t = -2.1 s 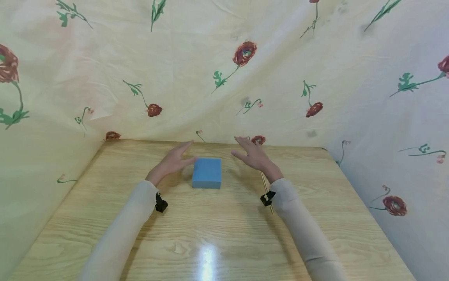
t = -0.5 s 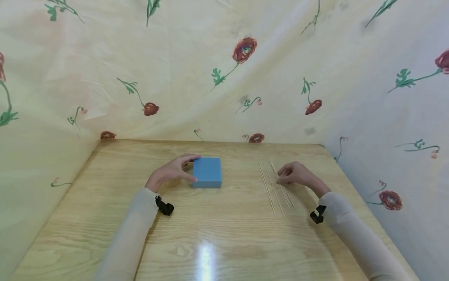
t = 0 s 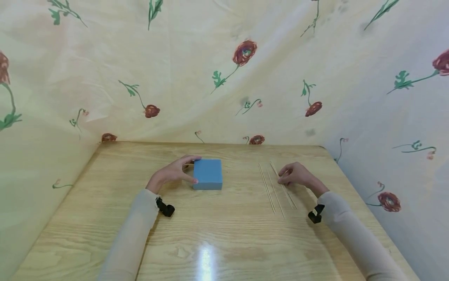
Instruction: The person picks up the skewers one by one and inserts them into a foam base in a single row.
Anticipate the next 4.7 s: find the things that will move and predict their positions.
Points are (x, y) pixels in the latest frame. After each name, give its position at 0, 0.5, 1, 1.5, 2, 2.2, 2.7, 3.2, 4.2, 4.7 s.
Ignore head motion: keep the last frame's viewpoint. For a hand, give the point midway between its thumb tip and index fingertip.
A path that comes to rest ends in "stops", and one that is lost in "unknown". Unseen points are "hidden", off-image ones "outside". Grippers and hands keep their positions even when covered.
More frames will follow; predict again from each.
thin wooden skewer: (282, 185) (282, 185) (281, 183) (272, 167) (244, 148) (230, 143) (208, 140) (206, 140) (199, 144) (201, 144)
right hand: (286, 178) (286, 179) (287, 178) (278, 164) (250, 147) (237, 142) (216, 137) (211, 140) (206, 144) (206, 145)

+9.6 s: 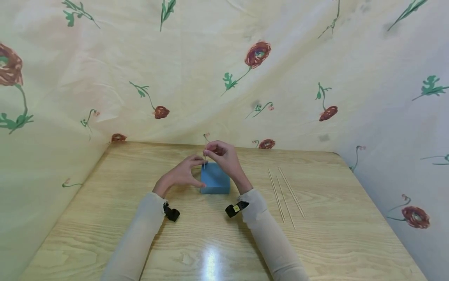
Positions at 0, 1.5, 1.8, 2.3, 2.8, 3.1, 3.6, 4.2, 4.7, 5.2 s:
thin wooden skewer: (291, 193) (291, 193) (291, 193) (291, 193) (291, 193) (291, 193) (291, 191) (294, 189) (297, 185) (299, 186)
right hand: (212, 150) (216, 147) (224, 146) (261, 154) (292, 174) (297, 180) (297, 183) (298, 182) (302, 182) (305, 183)

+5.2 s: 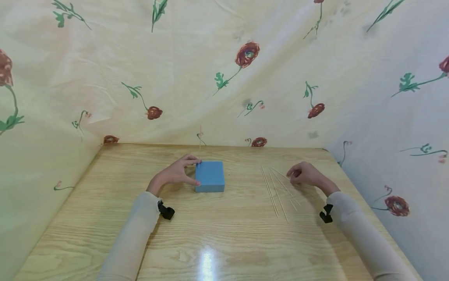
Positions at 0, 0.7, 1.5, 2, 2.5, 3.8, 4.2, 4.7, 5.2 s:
thin wooden skewer: (290, 181) (291, 182) (291, 177) (284, 160) (265, 153) (213, 138) (209, 140) (207, 143) (206, 143)
right hand: (296, 179) (299, 180) (300, 175) (292, 162) (269, 150) (219, 145) (214, 146) stops

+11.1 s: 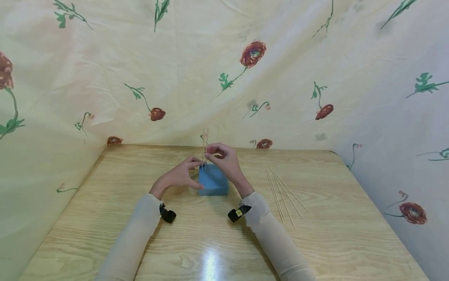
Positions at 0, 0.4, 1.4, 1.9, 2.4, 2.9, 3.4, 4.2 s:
thin wooden skewer: (290, 190) (290, 190) (290, 190) (290, 190) (290, 190) (290, 190) (289, 191) (290, 180)
right hand: (212, 152) (216, 150) (238, 157) (263, 168) (285, 178) (294, 186) (294, 185) (296, 180)

